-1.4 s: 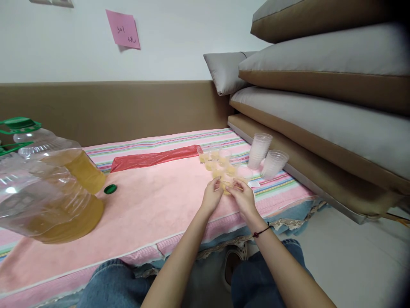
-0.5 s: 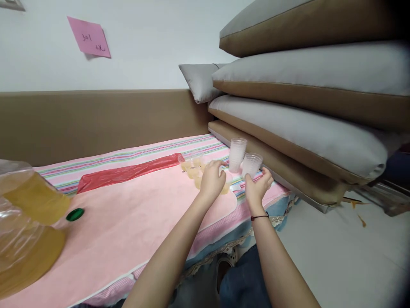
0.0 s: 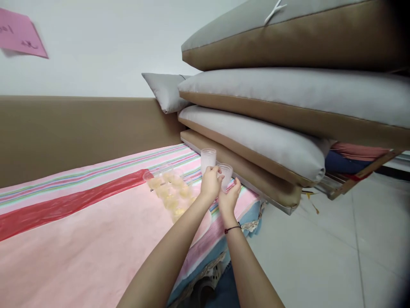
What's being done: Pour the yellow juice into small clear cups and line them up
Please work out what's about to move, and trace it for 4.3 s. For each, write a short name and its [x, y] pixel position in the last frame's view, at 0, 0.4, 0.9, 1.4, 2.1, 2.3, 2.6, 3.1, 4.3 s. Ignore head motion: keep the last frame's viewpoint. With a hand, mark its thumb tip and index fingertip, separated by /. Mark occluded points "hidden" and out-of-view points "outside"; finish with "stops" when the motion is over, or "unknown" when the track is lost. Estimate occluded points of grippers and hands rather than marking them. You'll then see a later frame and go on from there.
short stack of clear cups: [224, 176] [224, 179] [223, 179] [223, 180] [219, 182] [221, 183] stops
small clear plastic cup: hidden hidden hidden [223, 168] [144, 236] [115, 273] [100, 281] [93, 291] [111, 259]
left hand: [222, 177]/[223, 173] [219, 177]/[220, 175] [219, 174]/[220, 174] [219, 169]/[220, 168] [130, 230]/[129, 228] [99, 273]/[100, 272] [81, 295]/[87, 286] [61, 286]/[72, 265] [153, 189]/[150, 172]
right hand: [220, 183]/[235, 176] [218, 184]/[232, 176] [218, 186]/[232, 172] [218, 186]/[230, 174] [214, 188]/[232, 175] [212, 190]/[234, 177] [212, 192]/[242, 178] [179, 216]/[188, 200] [111, 293]/[131, 227]

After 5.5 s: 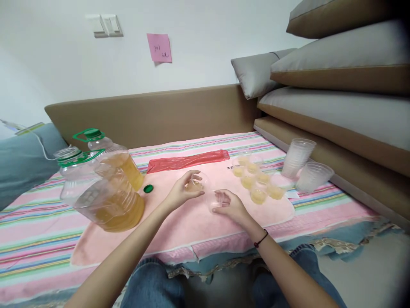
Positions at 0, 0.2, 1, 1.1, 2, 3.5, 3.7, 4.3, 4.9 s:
small clear plastic cup: [195, 184] [196, 187] [201, 193] [202, 194] [202, 193] hidden [231, 158] [231, 160] [231, 164]
left hand: [205, 192]/[201, 173] [204, 197]/[202, 177] [200, 202]/[206, 182] stops
right hand: [213, 210]/[215, 194] [213, 211]/[216, 194] [213, 210]/[216, 194] [213, 211]/[216, 194] [213, 211]/[216, 195] [218, 220]/[219, 188] [218, 221]/[220, 189] [218, 222]/[219, 189] [224, 212]/[224, 192]

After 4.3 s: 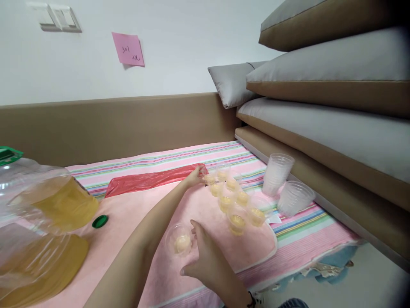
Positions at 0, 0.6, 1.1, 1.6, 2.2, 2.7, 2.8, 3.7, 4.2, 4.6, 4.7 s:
large uncapped juice bottle: [35, 257] [35, 257] [35, 257] [35, 257] [27, 259] [62, 307] outside outside outside outside outside
left hand: [207, 170]/[208, 168] [110, 241]/[116, 253] outside/[16, 298] outside outside outside/[28, 296] outside unknown
right hand: [184, 277]/[191, 222] [194, 259]/[197, 225] [199, 240]/[199, 237] [71, 294]/[72, 270] outside/[49, 219] outside/[72, 258] unknown

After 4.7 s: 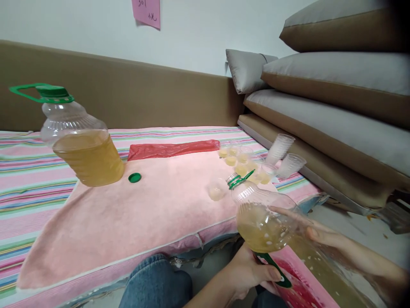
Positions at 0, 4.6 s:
large uncapped juice bottle: [287, 246] [264, 243]
left hand: [282, 280]/[284, 249] outside/[253, 236]
right hand: [301, 225]/[272, 207] [293, 256]/[265, 202]

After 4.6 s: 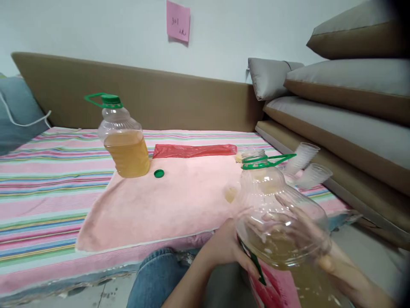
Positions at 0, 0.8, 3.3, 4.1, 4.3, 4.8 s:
large uncapped juice bottle: [285, 240] [156, 183] [120, 169] stops
small clear plastic cup: [231, 193] [231, 193] [236, 190] [235, 181] [233, 171] [229, 157]
left hand: [267, 296]/[273, 234] [118, 215]/[120, 198] [234, 200]/[223, 183] [239, 184]/[232, 175] [236, 175]/[230, 166] [230, 154]/[226, 152]
right hand: [314, 256]/[285, 205] [146, 208]/[175, 162] unknown

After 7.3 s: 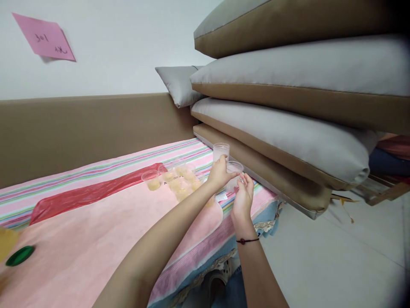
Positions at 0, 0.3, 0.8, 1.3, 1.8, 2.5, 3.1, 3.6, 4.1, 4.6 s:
small clear plastic cup: [234, 169] [232, 158] [162, 202] [127, 253] [127, 262] stops
left hand: [239, 173]/[229, 157] [237, 161]/[222, 144] [169, 217]/[153, 189] [123, 268]/[105, 240] [82, 292]/[48, 257] unknown
right hand: [240, 180]/[244, 172] [240, 179]/[244, 172] [194, 199]/[200, 180] [130, 250]/[136, 233] [147, 229]/[152, 213] outside outside outside outside outside/[141, 292]

